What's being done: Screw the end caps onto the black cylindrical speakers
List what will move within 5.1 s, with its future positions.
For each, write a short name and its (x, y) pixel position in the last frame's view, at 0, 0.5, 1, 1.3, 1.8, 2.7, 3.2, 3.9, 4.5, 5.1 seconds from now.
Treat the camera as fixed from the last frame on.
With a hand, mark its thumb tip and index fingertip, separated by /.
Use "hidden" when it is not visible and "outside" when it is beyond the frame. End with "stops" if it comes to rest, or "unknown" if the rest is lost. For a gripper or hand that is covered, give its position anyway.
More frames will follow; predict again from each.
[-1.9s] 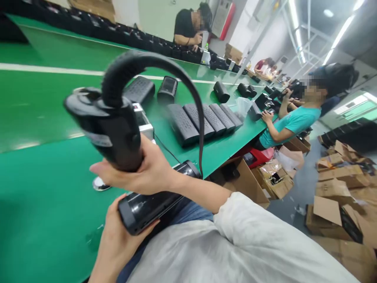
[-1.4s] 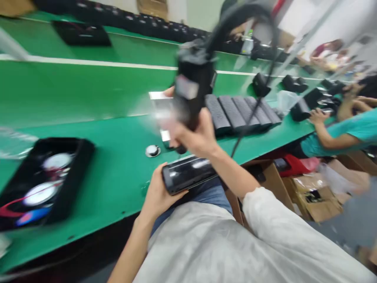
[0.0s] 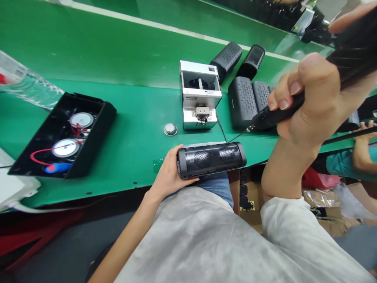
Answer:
black corded electric screwdriver: (330, 75) (291, 100) (273, 113) (334, 84) (279, 5) (375, 76) (315, 103) (351, 91) outside hidden
right hand: (300, 60)/(328, 28) (256, 107)/(275, 95) (256, 109)/(275, 95) (293, 84)/(335, 35) (229, 19)/(245, 17) (327, 75)/(347, 62) (278, 109)/(292, 104) (297, 99)/(327, 74) outside/(252, 10) unknown

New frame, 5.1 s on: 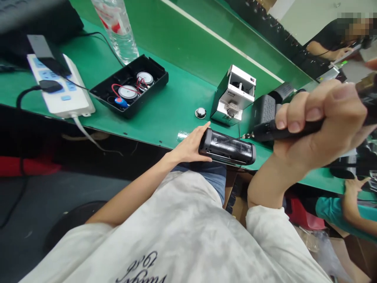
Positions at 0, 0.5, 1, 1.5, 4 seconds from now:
black cylindrical speaker: (227, 148) (226, 149) (218, 147) (228, 148) (228, 153)
black corded electric screwdriver: (336, 116) (293, 119) (259, 122) (328, 120) (298, 140)

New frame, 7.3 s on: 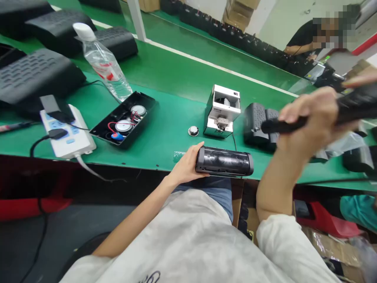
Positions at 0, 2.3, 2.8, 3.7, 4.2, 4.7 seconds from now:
black cylindrical speaker: (224, 162) hidden (247, 171) (201, 75) (227, 87) (227, 87)
black corded electric screwdriver: hidden (303, 155) (361, 168) (266, 167) (269, 164) (271, 164)
small round metal disc: (193, 130) (193, 130) (193, 130) (193, 130) (193, 130) (197, 140)

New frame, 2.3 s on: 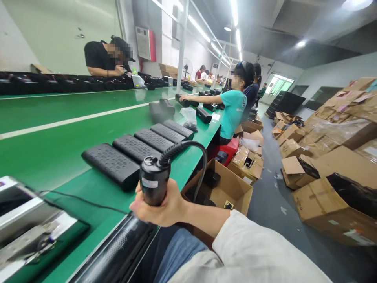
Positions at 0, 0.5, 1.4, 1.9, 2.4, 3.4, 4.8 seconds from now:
black corded electric screwdriver: (154, 181) (160, 183) (170, 190) (168, 188) (169, 186) (167, 186) (133, 226)
small round metal disc: outside outside outside outside outside (78, 278) (75, 274)
right hand: (101, 232)/(136, 198) (114, 236)/(133, 193) (166, 180)/(161, 187) (163, 185)/(162, 184) (164, 185)/(163, 184) (163, 185)/(162, 185) (132, 245)/(133, 238)

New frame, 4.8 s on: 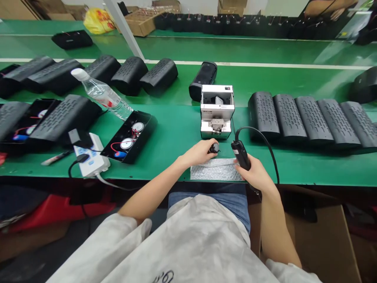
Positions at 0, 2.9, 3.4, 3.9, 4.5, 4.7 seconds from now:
black corded electric screwdriver: (242, 157) hidden hidden (246, 81) (241, 73) (240, 76)
small round metal disc: (214, 147) hidden hidden (228, 74) (222, 75) (221, 77)

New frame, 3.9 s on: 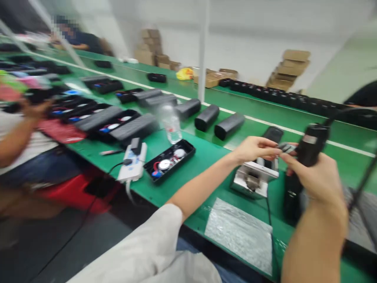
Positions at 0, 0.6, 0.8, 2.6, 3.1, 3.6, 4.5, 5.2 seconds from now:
black corded electric screwdriver: (305, 161) (299, 152) (297, 152) hidden hidden (293, 141) (305, 145) (305, 154)
small round metal disc: (285, 148) (279, 146) (276, 147) hidden (275, 148) (277, 142) (288, 142) (284, 145)
left hand: (288, 155)/(281, 150) (285, 157)/(279, 149) (282, 156)/(275, 150) (249, 152)/(258, 156) (276, 140)/(273, 146) (284, 141)/(270, 143) unknown
right hand: (281, 155)/(288, 154) (275, 151)/(281, 156) (275, 149)/(281, 157) unknown

